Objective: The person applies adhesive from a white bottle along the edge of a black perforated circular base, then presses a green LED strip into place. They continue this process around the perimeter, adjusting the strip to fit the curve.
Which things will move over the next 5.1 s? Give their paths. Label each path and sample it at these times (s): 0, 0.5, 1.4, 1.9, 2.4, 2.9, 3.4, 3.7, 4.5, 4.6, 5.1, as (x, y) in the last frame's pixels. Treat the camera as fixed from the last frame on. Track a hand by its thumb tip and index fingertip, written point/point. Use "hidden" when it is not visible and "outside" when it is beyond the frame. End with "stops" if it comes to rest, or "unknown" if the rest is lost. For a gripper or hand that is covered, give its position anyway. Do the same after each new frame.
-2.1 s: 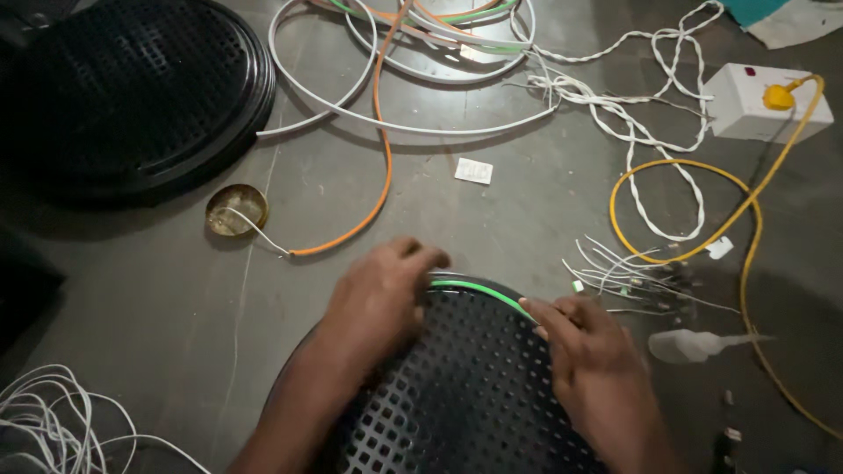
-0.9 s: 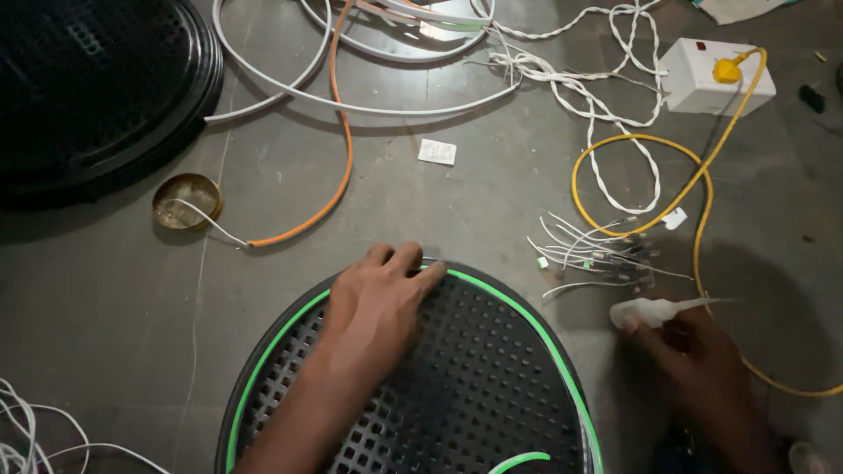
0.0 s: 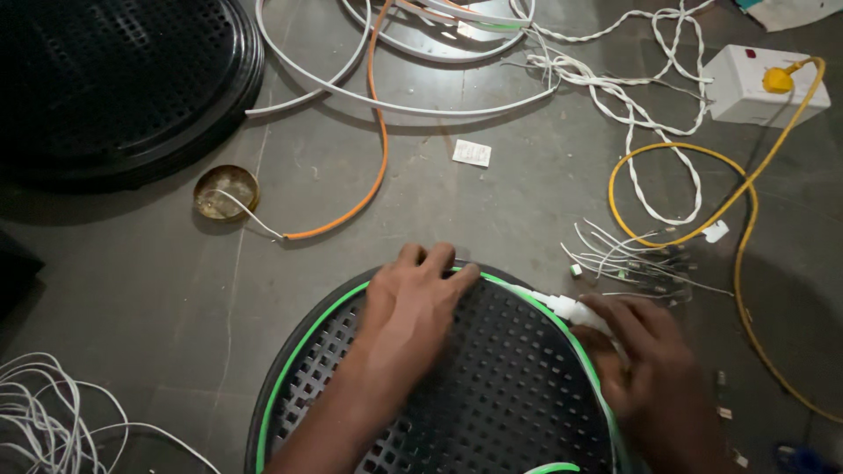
white glue bottle: (577, 312) (564, 306) (705, 316) (685, 322) stops
green LED strip: (498, 282) (495, 281) (501, 283) (501, 282) (500, 283) (495, 280) (493, 279) (487, 277) (468, 271) stops
left hand: (443, 299)/(471, 274) (445, 299)/(469, 274) (439, 303)/(470, 272) (435, 302)/(469, 272) (439, 304)/(467, 272) (442, 315)/(471, 272) (434, 316)/(468, 265) (375, 295)/(404, 269) (324, 294)/(327, 288) (318, 308)/(316, 298) (303, 327)/(297, 315)
right hand: (600, 347)/(594, 298) (607, 350)/(583, 291) (694, 330)/(722, 324) (668, 333)/(701, 318) (618, 357)/(624, 348) (545, 326)/(514, 287) (546, 325)/(514, 285) (547, 328)/(518, 287) (549, 336)/(523, 288) (555, 343)/(525, 288) (533, 331)/(521, 288)

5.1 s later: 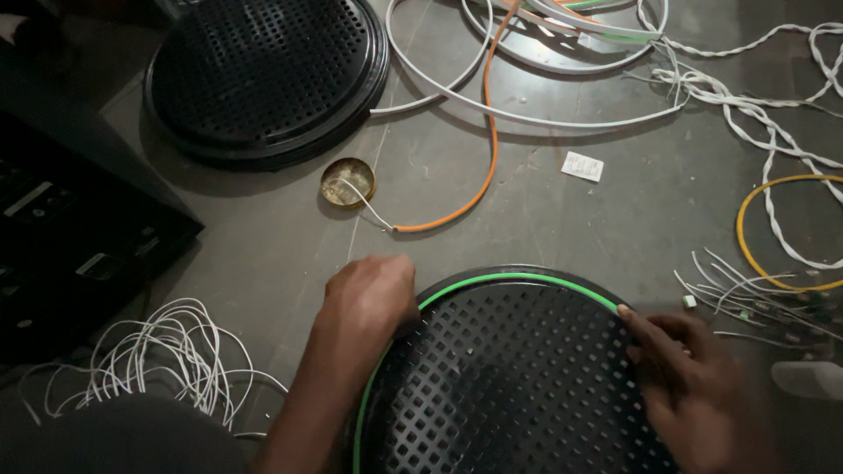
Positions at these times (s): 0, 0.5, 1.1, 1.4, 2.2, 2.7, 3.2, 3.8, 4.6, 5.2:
white glue bottle: (811, 379) (811, 379) (811, 379) (811, 379) (822, 377) (824, 377) (822, 372) (788, 348) (528, 332) (473, 278)
black perforated round base: (524, 398) (524, 410) (554, 401) (539, 399) stops
green LED strip: (560, 283) (563, 284) (604, 263) (592, 270) (583, 267) (585, 266) (581, 265) (578, 265) (568, 263) (535, 258)
left hand: (398, 314)/(392, 302) (409, 343)/(378, 337) (470, 263)/(419, 280) (453, 267)/(442, 254) (440, 263)/(446, 259) (427, 279)/(442, 265) (417, 284)/(420, 274) (446, 270)/(469, 253) (446, 259)/(466, 254) (448, 271)/(467, 254)
right hand: (629, 358)/(621, 312) (654, 356)/(673, 318) (694, 413)/(751, 446) (766, 396)/(794, 413) (793, 367)/(811, 383) (795, 370)/(813, 383) (789, 362)/(807, 371) (758, 358)/(773, 341) (608, 343)/(608, 293) (579, 301)/(561, 260)

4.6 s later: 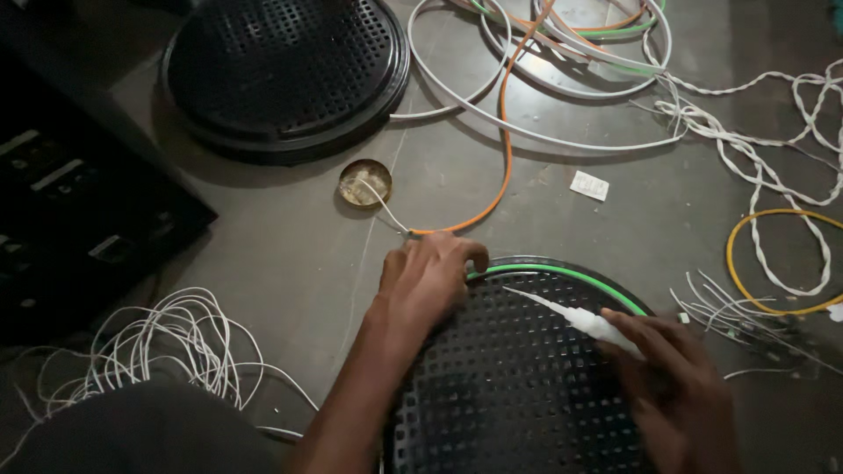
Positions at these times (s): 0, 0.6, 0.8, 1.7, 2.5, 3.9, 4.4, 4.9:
white glue bottle: (601, 329) (560, 285) (558, 280) (686, 354) (738, 346) (691, 319) (673, 306) (720, 328)
green LED strip: (577, 275) (544, 268) (543, 267) (577, 275) (586, 279) stops
left hand: (459, 264)/(477, 261) (460, 276)/(478, 261) (457, 272)/(479, 261) (459, 269)/(477, 261) (462, 274)/(474, 265) (562, 329)/(559, 262) stops
right hand: (610, 353)/(613, 306) (586, 312)/(571, 272) (585, 304)/(564, 266) (689, 372)/(698, 342) (729, 363)/(743, 331) (693, 354)/(689, 302) (691, 348)/(680, 294) (719, 351)/(731, 315)

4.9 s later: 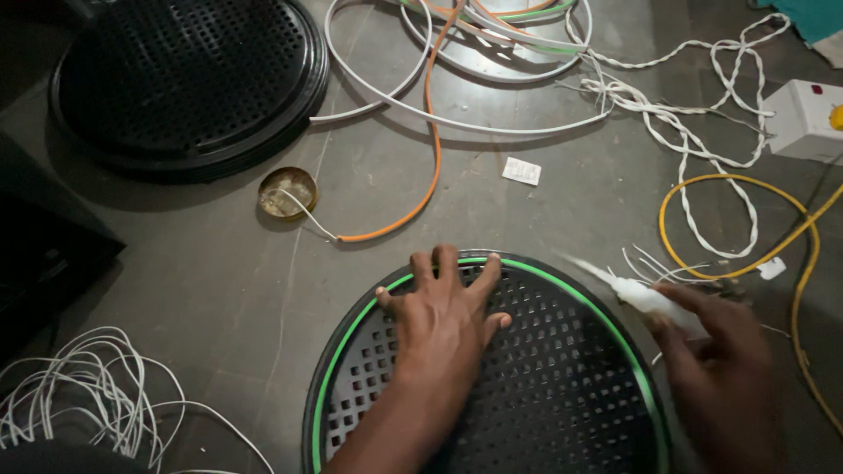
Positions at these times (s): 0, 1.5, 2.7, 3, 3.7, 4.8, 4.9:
white glue bottle: (651, 303) (759, 372) stops
black perforated round base: (487, 392) (487, 392) (498, 401) (501, 406) (488, 406) (497, 438) (497, 438)
green LED strip: (524, 266) (534, 271) (534, 271) (537, 272) (551, 244) (561, 251) (561, 251)
left hand: (504, 322)/(495, 252) (502, 324)/(493, 255) (431, 342)/(378, 278) (429, 337)/(361, 276) (515, 469)/(471, 408) (344, 453)/(323, 435) (342, 451)/(324, 432)
right hand: (657, 324)/(665, 287) (732, 423)/(752, 434) (642, 414)/(656, 421) (660, 412)/(664, 432) (647, 434)/(650, 452) (642, 458)/(659, 453) (642, 446)/(653, 453)

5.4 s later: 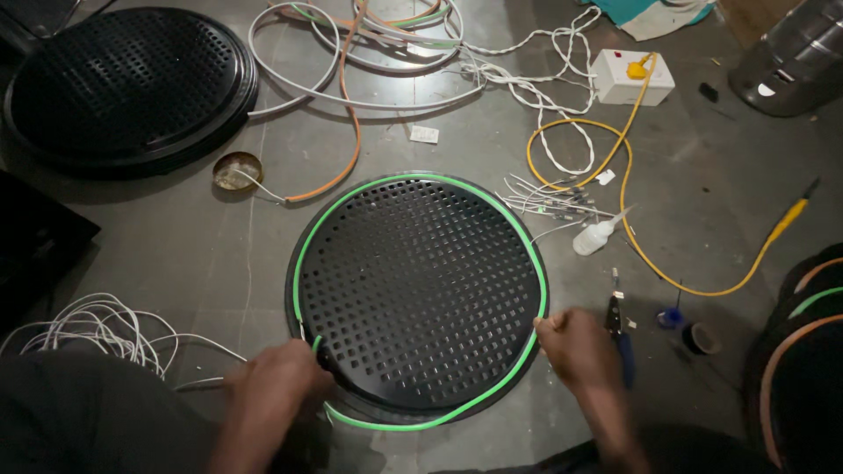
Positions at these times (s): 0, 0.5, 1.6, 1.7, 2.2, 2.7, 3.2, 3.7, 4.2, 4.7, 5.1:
black perforated round base: (418, 295) (418, 295) (418, 295) (418, 295) (418, 295) (418, 295) (418, 295) (418, 295) (421, 293) (424, 296) (405, 318)
green LED strip: (454, 183) (458, 183) (451, 182) (452, 183) (451, 183) (451, 182) (453, 183) (453, 180) (452, 182) (445, 181) (412, 194)
left hand: (324, 387)/(307, 375) (308, 355)/(291, 351) (325, 365)/(292, 348) (315, 363)/(290, 354) (297, 345)/(284, 340) (317, 346)/(298, 347) (308, 344)/(292, 341) (305, 328)/(299, 354) (309, 321)/(279, 333) (364, 251)/(313, 205) (338, 299)/(259, 247)
right hand: (538, 323)/(552, 341) (540, 320)/(550, 341) (355, 412)/(352, 373) (352, 414)/(350, 373) (353, 407)/(346, 367) (356, 415)/(334, 375) (374, 411)/(349, 384) (375, 421)/(363, 399) (527, 342)/(554, 348) (520, 326)/(547, 350) (517, 292)/(543, 315)

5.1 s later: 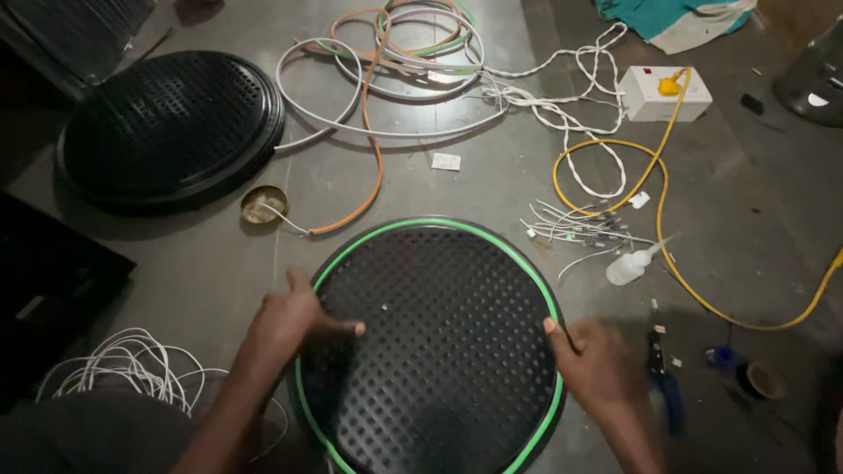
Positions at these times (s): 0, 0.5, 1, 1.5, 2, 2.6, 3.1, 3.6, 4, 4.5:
white glue bottle: (630, 266) (630, 266) (630, 266) (630, 266) (636, 271) (609, 234) (503, 219) (492, 226) (487, 223) (518, 226)
black perforated round base: (429, 353) (451, 362) (446, 355) (458, 348) (455, 334) stops
green LED strip: (435, 222) (445, 234) (439, 235) (447, 242) stops
left hand: (361, 331)/(285, 277) (343, 344)/(299, 381) (366, 352)/(302, 349) (390, 275)/(382, 262) (418, 264)/(428, 246) (421, 250)/(432, 244) stops
right hand: (548, 324)/(577, 348) (573, 297)/(585, 288) (528, 280)/(546, 267) (599, 323)/(619, 338) (631, 294)/(647, 299) (619, 255)/(619, 245) (530, 260)/(529, 230) (533, 271)/(523, 237) (534, 272)/(520, 234) (545, 260)/(546, 235)

